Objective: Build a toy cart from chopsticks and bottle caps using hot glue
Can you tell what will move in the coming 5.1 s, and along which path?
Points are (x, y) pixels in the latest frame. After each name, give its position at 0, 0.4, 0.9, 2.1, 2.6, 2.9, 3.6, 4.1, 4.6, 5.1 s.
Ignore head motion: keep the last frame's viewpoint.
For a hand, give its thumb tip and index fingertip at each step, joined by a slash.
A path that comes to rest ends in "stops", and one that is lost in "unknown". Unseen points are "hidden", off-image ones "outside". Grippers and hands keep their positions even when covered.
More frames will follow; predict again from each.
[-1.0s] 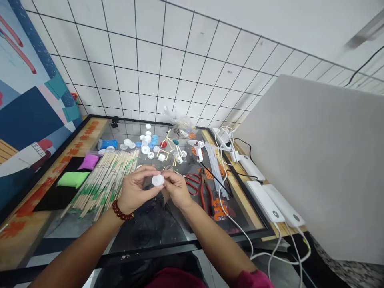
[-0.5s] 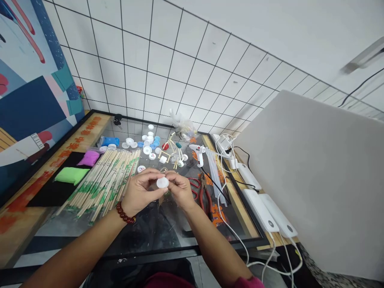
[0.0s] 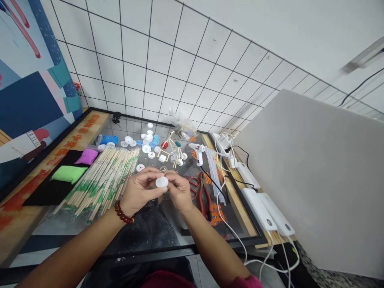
stick axle with two white cap wheels: (162, 183) (161, 182) (161, 180) (162, 180) (161, 180) (162, 179) (156, 189) stops
left hand: (166, 189)/(165, 177) (166, 188)/(163, 175) (166, 186)/(162, 175) (164, 185)/(164, 175) (165, 185)/(163, 174) (161, 183)/(162, 173) (127, 150)/(148, 153) (137, 157)/(173, 168) (146, 163)/(176, 178) (144, 162)/(169, 170)
right hand: (164, 182)/(162, 183) (164, 180)/(161, 182) (164, 180)/(161, 181) (164, 178)/(162, 182) (164, 179)/(161, 183) (164, 178)/(161, 179) (169, 172)/(168, 171) (164, 179)/(167, 167) (174, 170)/(171, 176) (177, 171)/(173, 174)

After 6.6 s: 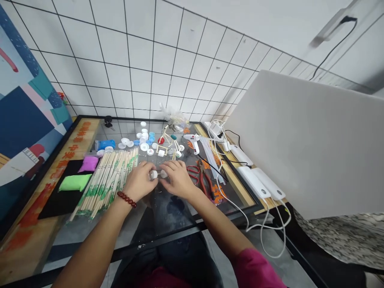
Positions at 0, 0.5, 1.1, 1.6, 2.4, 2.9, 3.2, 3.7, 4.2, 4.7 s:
stick axle with two white cap wheels: (158, 174) (164, 173) (163, 175) (166, 173) (169, 174) (171, 174) (170, 173) (169, 173) stops
left hand: (155, 177)/(157, 173) (162, 175)/(162, 169) (157, 179)/(157, 171) (163, 176)/(161, 169) (171, 178)/(172, 167) (172, 177)/(175, 166) (171, 175)/(175, 169) (170, 174)/(173, 168) (169, 175)/(173, 170) (165, 183)/(168, 168)
right hand: (161, 181)/(158, 169) (168, 174)/(165, 174) (170, 182)/(168, 167) (174, 179)/(171, 171) (169, 175)/(166, 180) (170, 175)/(165, 181) (168, 174)/(164, 179) (167, 173)/(164, 179) (168, 174)/(165, 180) (171, 177)/(165, 177)

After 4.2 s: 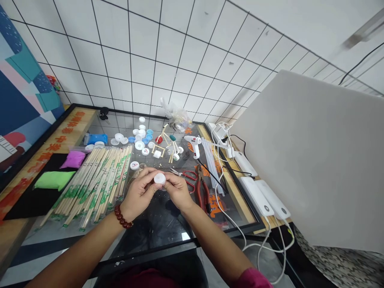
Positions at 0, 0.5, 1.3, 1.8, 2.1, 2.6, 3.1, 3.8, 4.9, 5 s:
left hand: (161, 182)/(166, 176) (156, 188)/(162, 172) (160, 191)/(161, 184) (159, 190)/(161, 183) (161, 187)/(159, 182) (162, 186)/(160, 179) (158, 186)/(161, 177) (160, 185)/(161, 177) (157, 186)/(159, 178) (157, 186)/(158, 180)

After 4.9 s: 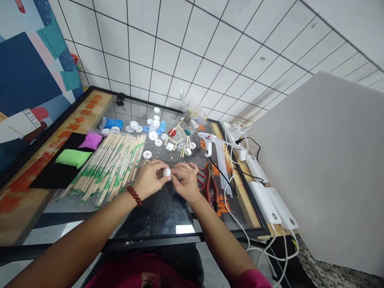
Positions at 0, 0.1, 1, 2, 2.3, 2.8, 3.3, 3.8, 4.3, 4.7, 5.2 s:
square stick frame with cap wheel: (171, 145) (171, 145) (171, 145) (171, 145) (171, 145) (170, 143) (171, 144) (176, 154) (174, 154) (165, 150) (169, 152)
left hand: (168, 177)/(170, 170) (167, 177)/(169, 171) (167, 177)/(168, 169) (148, 141)/(144, 143) (151, 145)/(148, 144) (171, 136)/(167, 137) (174, 139)/(168, 138) (179, 149)/(175, 145) (177, 145)/(173, 147) (168, 146)/(164, 147) (161, 143)/(162, 141)
right hand: (171, 174)/(167, 174) (170, 175)/(168, 176) (175, 180)/(176, 157) (206, 159)/(202, 157) (200, 158)/(196, 157) (191, 157)/(184, 155) (191, 152)/(187, 150) (189, 148)/(184, 149) (193, 147)/(183, 147) (175, 153)/(172, 145) (175, 152)/(171, 148)

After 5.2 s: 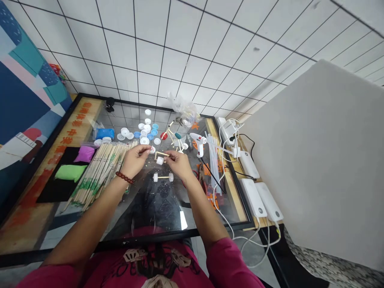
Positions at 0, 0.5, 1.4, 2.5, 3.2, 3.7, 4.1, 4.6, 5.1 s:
square stick frame with cap wheel: (161, 158) (161, 157) (150, 162) (143, 160) (143, 160) (145, 165) stops
short wooden stick: (176, 154) (176, 154) (176, 154) (174, 155) (174, 159) (159, 155) stops
left hand: (151, 152)/(152, 149) (139, 151)/(141, 150) (151, 166)/(150, 152) (149, 158)/(146, 155) (142, 155)/(144, 154) (149, 158)/(149, 157) (152, 163)/(152, 161) stops
right hand: (166, 158)/(162, 154) (166, 156)/(164, 155) (181, 157)/(179, 157) (176, 160)/(172, 158) (173, 159)/(173, 159) (156, 156)/(160, 156) (156, 155)/(161, 156) (155, 155)/(160, 156) (151, 159)/(156, 159)

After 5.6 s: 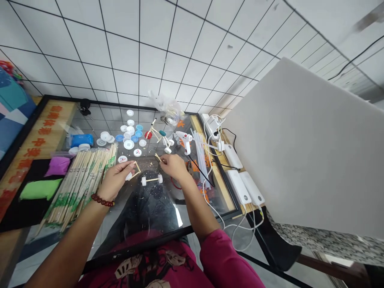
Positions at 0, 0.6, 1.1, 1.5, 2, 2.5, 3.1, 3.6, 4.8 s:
short wooden stick: (159, 158) (152, 160) (146, 163) (146, 163) (146, 163) (146, 163) (144, 162) (152, 168) (145, 157)
left hand: (138, 164)/(137, 163) (117, 158)/(115, 155) (83, 150)/(100, 157) (113, 175)/(115, 175) (112, 173)/(114, 172) (125, 170)/(127, 169) (123, 174)/(126, 172) (143, 185)/(149, 178) (91, 169)/(85, 170)
right hand: (163, 163)/(160, 163) (157, 165)/(154, 164) (155, 161)/(156, 158) (170, 161)/(169, 160) (160, 162)/(159, 164) (163, 163)/(158, 157) (148, 164)/(149, 165) (150, 173)/(152, 172) (142, 194)/(141, 194)

